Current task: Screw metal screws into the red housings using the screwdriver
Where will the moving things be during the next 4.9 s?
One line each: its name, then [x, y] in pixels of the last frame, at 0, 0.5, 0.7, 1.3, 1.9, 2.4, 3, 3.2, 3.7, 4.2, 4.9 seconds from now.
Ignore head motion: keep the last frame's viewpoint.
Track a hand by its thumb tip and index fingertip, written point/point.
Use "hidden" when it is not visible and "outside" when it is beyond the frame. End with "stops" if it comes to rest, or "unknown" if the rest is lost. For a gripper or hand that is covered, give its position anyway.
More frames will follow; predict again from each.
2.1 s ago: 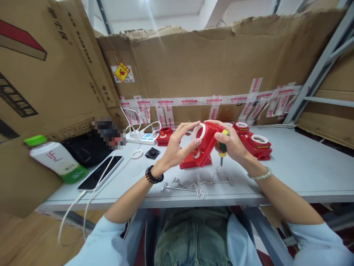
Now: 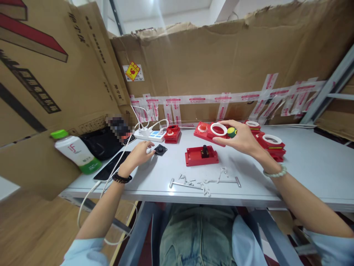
red housing cover with white ring: [211, 133] [213, 130] [217, 126] [218, 126] [217, 129] stops
green and yellow screwdriver: [231, 133] [233, 132] [238, 129] [239, 129] [237, 131] stops
black square plastic insert: [161, 149] [163, 147] [177, 139] [204, 145] stops
clear round lens: hidden hidden hidden hidden hidden hidden hidden [149, 157] [171, 144] [203, 144] [203, 145]
left hand: [156, 150]/[155, 146] [162, 148]/[162, 148] [176, 141]/[176, 140] [204, 145]/[207, 145] [206, 147]/[207, 146] [206, 148]/[205, 139] [154, 153]/[151, 152] [157, 162]/[154, 158] [178, 150]/[178, 141] [205, 148]/[207, 136] [206, 148]/[207, 136]
right hand: [214, 138]/[217, 125] [215, 137]/[219, 123] [219, 132]/[224, 119] stops

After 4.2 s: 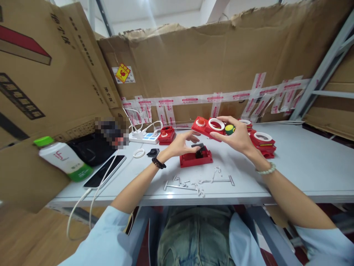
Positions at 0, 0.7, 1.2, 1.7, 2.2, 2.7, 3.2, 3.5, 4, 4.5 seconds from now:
red housing cover with white ring: [209, 128] [208, 129] [208, 129] [208, 129] [208, 130] [195, 142] [194, 149] [194, 149] stops
green and yellow screwdriver: [229, 130] [228, 131] [228, 131] [228, 131] [228, 131] [213, 139] [212, 145] stops
left hand: [199, 148]/[200, 136] [199, 149]/[200, 136] [201, 152]/[201, 135] [202, 153]/[201, 137] [201, 152]/[200, 138] [195, 150]/[193, 131] [197, 157]/[196, 141] [196, 159]/[196, 142] [201, 159]/[199, 141] [202, 162]/[202, 144]
right hand: [211, 133]/[216, 120] [210, 134]/[214, 120] [210, 135]/[215, 121] [210, 135]/[215, 121] [210, 135]/[214, 121] [200, 146]/[197, 139] [200, 151]/[197, 146] [201, 152]/[198, 147] [202, 153]/[199, 150] [203, 154]/[198, 150]

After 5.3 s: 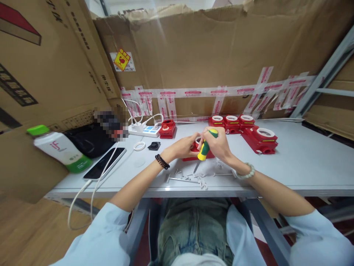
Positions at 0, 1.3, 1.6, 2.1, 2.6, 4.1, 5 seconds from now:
green and yellow screwdriver: [204, 150] [235, 119] [228, 121] [226, 124] [225, 121] [215, 117] [218, 118]
small metal screw: [194, 174] [211, 136] [209, 134] [207, 135] [207, 135] [209, 138] [210, 138]
right hand: [202, 135]/[204, 143] [242, 102]/[242, 110] [237, 108]/[236, 112] [235, 112]/[234, 115] [229, 108]/[230, 114] [214, 101]/[214, 101] [218, 101]/[221, 106]

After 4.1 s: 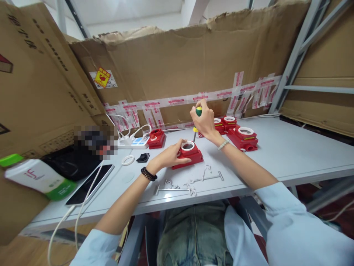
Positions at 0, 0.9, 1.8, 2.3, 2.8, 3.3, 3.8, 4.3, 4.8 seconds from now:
right hand: [193, 108]/[194, 108] [197, 107]/[200, 111] [187, 117]/[185, 111] [188, 118]/[187, 111] [188, 116]/[187, 109] [189, 118]/[186, 109] [188, 119]/[184, 110] stops

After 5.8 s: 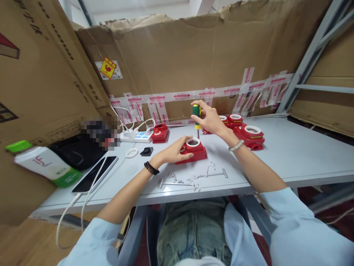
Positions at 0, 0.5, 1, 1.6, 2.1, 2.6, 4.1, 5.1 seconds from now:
green and yellow screwdriver: [197, 119] [201, 120] [177, 148] [178, 147] [180, 144] [187, 136] [224, 125] [223, 125]
small metal screw: hidden hidden [172, 177] [170, 175] [171, 172] [174, 165] [202, 146] [202, 147]
right hand: [193, 117]/[191, 106] [196, 115]/[196, 106] [172, 146]/[174, 136] [174, 145]/[175, 135] [174, 142]/[177, 131] [182, 133]/[186, 121] [218, 122]/[229, 113] [216, 123]/[225, 113]

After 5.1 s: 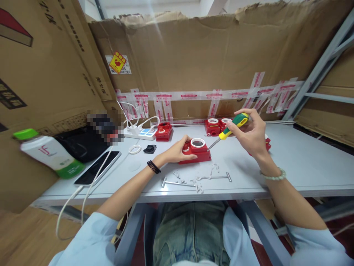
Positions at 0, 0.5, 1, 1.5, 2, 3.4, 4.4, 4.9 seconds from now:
green and yellow screwdriver: [231, 128] [219, 125] [211, 126] [215, 126] stops
right hand: [224, 126]/[234, 116] [212, 122]/[218, 113] [207, 123]/[205, 111] [207, 120]/[208, 110] [209, 121]/[206, 107] [210, 122]/[210, 109] [209, 126]/[209, 112] [209, 128]/[210, 114]

